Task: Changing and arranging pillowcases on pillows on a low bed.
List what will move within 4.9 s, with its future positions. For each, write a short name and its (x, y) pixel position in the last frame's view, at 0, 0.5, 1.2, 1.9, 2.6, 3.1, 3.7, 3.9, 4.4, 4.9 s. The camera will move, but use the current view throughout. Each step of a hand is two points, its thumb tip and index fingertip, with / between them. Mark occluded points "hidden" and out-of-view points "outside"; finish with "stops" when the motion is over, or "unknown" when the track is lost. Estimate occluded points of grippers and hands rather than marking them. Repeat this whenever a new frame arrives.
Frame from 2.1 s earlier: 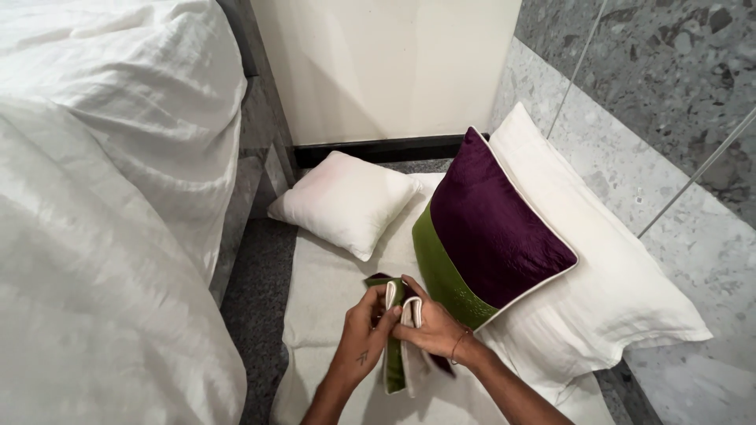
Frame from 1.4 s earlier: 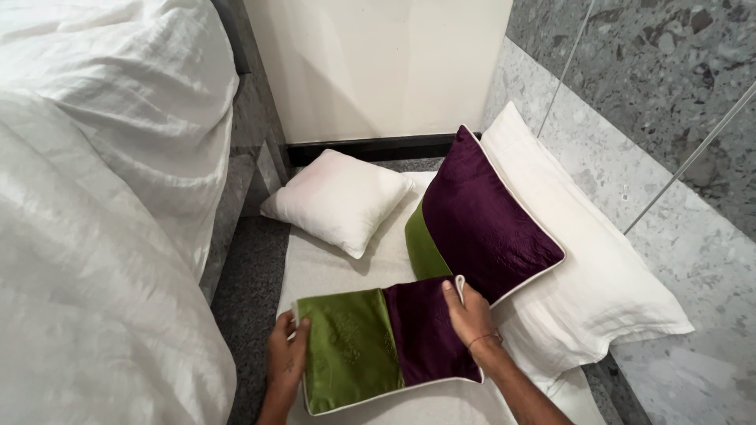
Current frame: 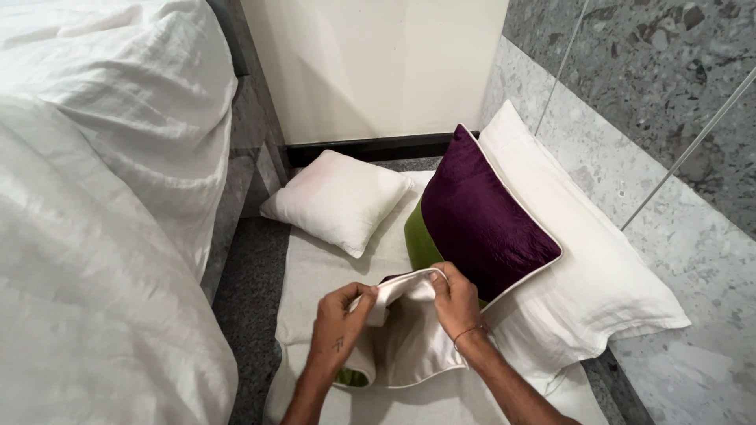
green and purple cushion cover with cream satin back: (399, 331) (389, 328) (384, 334) (397, 331) (414, 289) (418, 297) (444, 299) (447, 300) (468, 249) (433, 230)
small white cushion with pink stain: (338, 201) (338, 201) (338, 201) (338, 201) (328, 200) (332, 219) (334, 280) (329, 273) (351, 338) (417, 280)
left hand: (372, 294)/(377, 297) (380, 281)/(382, 280) (388, 310)/(374, 286) (368, 281)/(362, 285) (348, 253)/(354, 258) (314, 271)/(326, 276) (298, 321)/(312, 321) (302, 297)/(300, 305) (382, 375)/(390, 327) (363, 396)/(368, 398)
right hand: (432, 273)/(431, 271) (413, 283)/(420, 269) (410, 306)/(400, 301) (419, 283)/(426, 281) (444, 252)/(433, 256) (459, 244)/(445, 247) (477, 232)/(461, 235) (477, 236)/(460, 238) (485, 171)/(467, 157) (465, 146)/(454, 111)

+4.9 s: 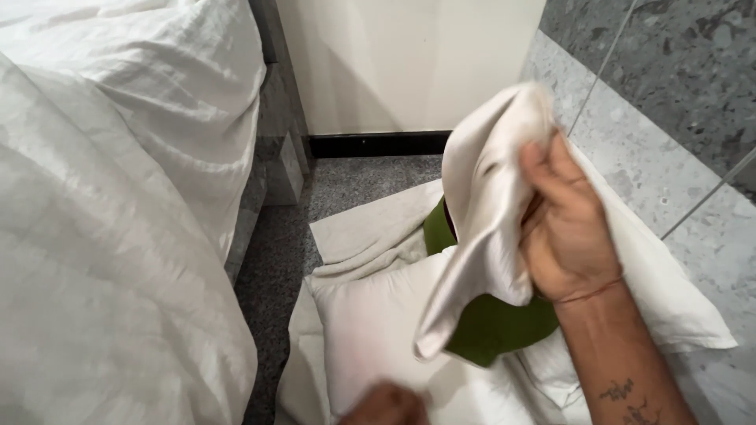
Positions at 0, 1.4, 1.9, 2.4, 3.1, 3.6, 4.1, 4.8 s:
green and purple cushion cover with cream satin back: (490, 230) hidden hidden hidden (398, 334) (413, 341) (393, 346) (397, 332)
flat white sheet: (372, 236) (380, 220) (389, 218) (371, 235) stops
left hand: (392, 389)/(395, 392) (378, 260)/(363, 254) (378, 264)/(362, 258) (350, 265)/(343, 277) (319, 390)/(319, 386) (324, 381)/(327, 367) (332, 371)/(307, 374) (314, 366)/(301, 363)

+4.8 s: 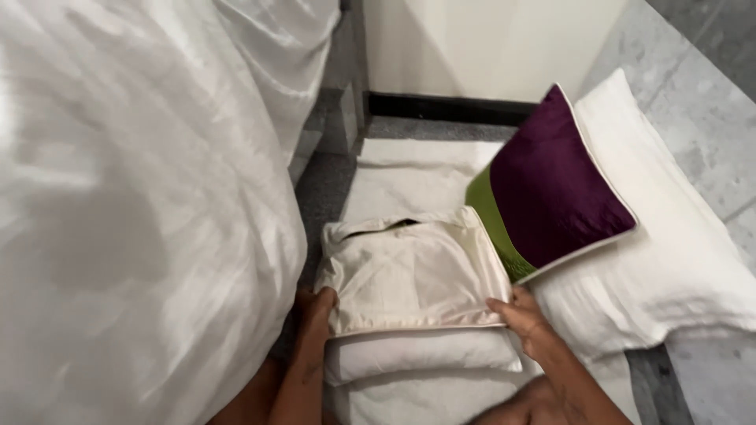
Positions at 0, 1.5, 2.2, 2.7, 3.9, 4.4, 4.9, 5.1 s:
green and purple cushion cover with cream satin back: (413, 274) (409, 282) (395, 306) (405, 306) (397, 293) (404, 280) (408, 289) (400, 298)
purple and green velvet cushion: (547, 191) (547, 191) (547, 191) (546, 203) (521, 113) stops
left hand: (331, 290)/(320, 288) (322, 345)/(306, 333) (320, 349)/(326, 334) (339, 321)/(337, 313) unknown
right hand: (488, 301)/(496, 296) (499, 259)/(500, 241) (433, 296)/(448, 271) (498, 267)/(525, 287) (462, 275)/(476, 300) (477, 241)/(483, 232) (489, 273)/(494, 249) (479, 313)/(492, 305)

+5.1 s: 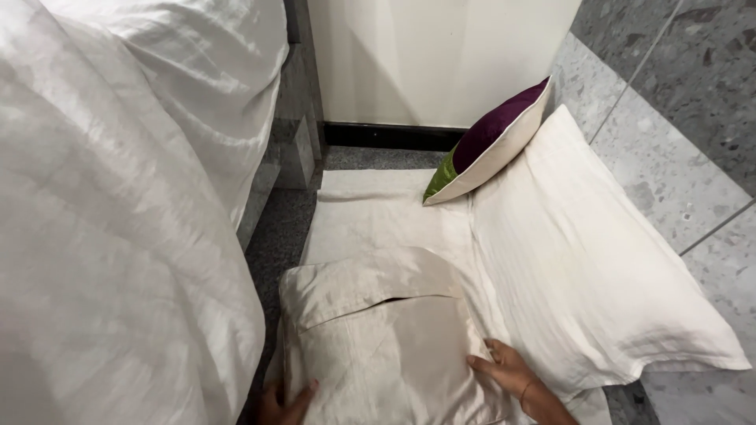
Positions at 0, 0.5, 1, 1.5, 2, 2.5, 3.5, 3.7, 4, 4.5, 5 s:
green and purple cushion cover with cream satin back: (384, 342) (391, 336) (404, 341) (393, 329) (393, 334) (390, 326) (398, 340) (396, 331) (390, 328) (387, 316) (389, 316)
left hand: (313, 376)/(288, 377) (332, 345)/(309, 349) (319, 318)/(315, 327) (305, 273)/(307, 275) (307, 282)/(300, 287) (376, 316)/(352, 288) (387, 415)/(391, 360) outside/(378, 335) (367, 407)/(371, 342) (350, 368)/(378, 337) (374, 368)/(366, 319)
right hand: (470, 355)/(481, 342) (463, 336)/(467, 337) (483, 295)/(479, 310) (459, 252)/(457, 265) (447, 270)/(462, 255) (398, 315)/(404, 285) outside/(424, 355) (416, 418)/(419, 326) (419, 407)/(423, 316) (467, 353)/(423, 314) (452, 332)/(450, 297)

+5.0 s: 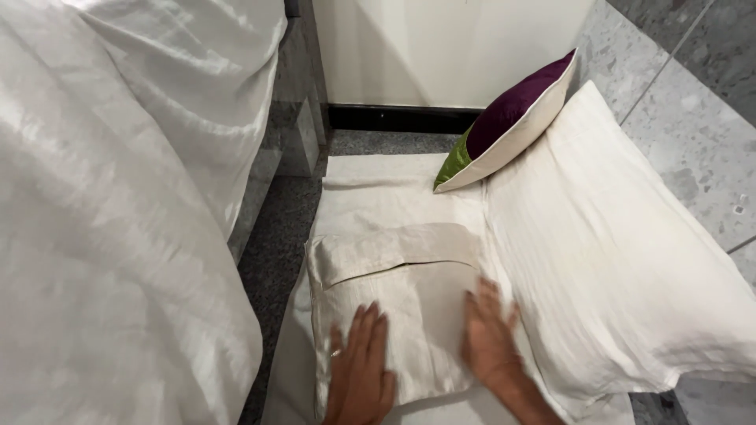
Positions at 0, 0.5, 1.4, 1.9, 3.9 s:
green and purple cushion cover with cream satin back: (402, 316) (409, 304) (413, 286) (403, 287) (397, 328)
left hand: (386, 375)/(377, 320) (379, 330)/(344, 289) (374, 236)/(338, 236) (387, 245)/(363, 239) (396, 364)/(381, 322)
right hand: (472, 334)/(469, 295) (455, 314)/(469, 278) (435, 230)/(446, 223) (404, 238)/(407, 232) unknown

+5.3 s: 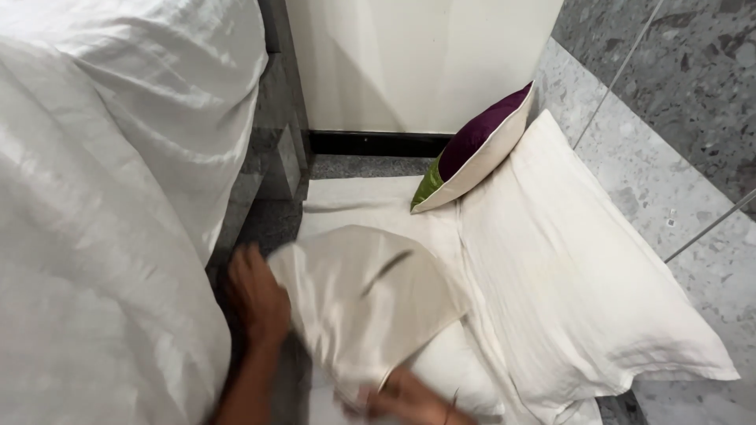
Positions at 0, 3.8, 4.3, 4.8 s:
green and purple cushion cover with cream satin back: (364, 301) (329, 307) stops
small white cushion with pink stain: (449, 366) (413, 372) (407, 372) (405, 398)
right hand: (370, 380)/(361, 366) (504, 345)/(516, 348) (503, 369)/(522, 350) (484, 381)/(526, 374)

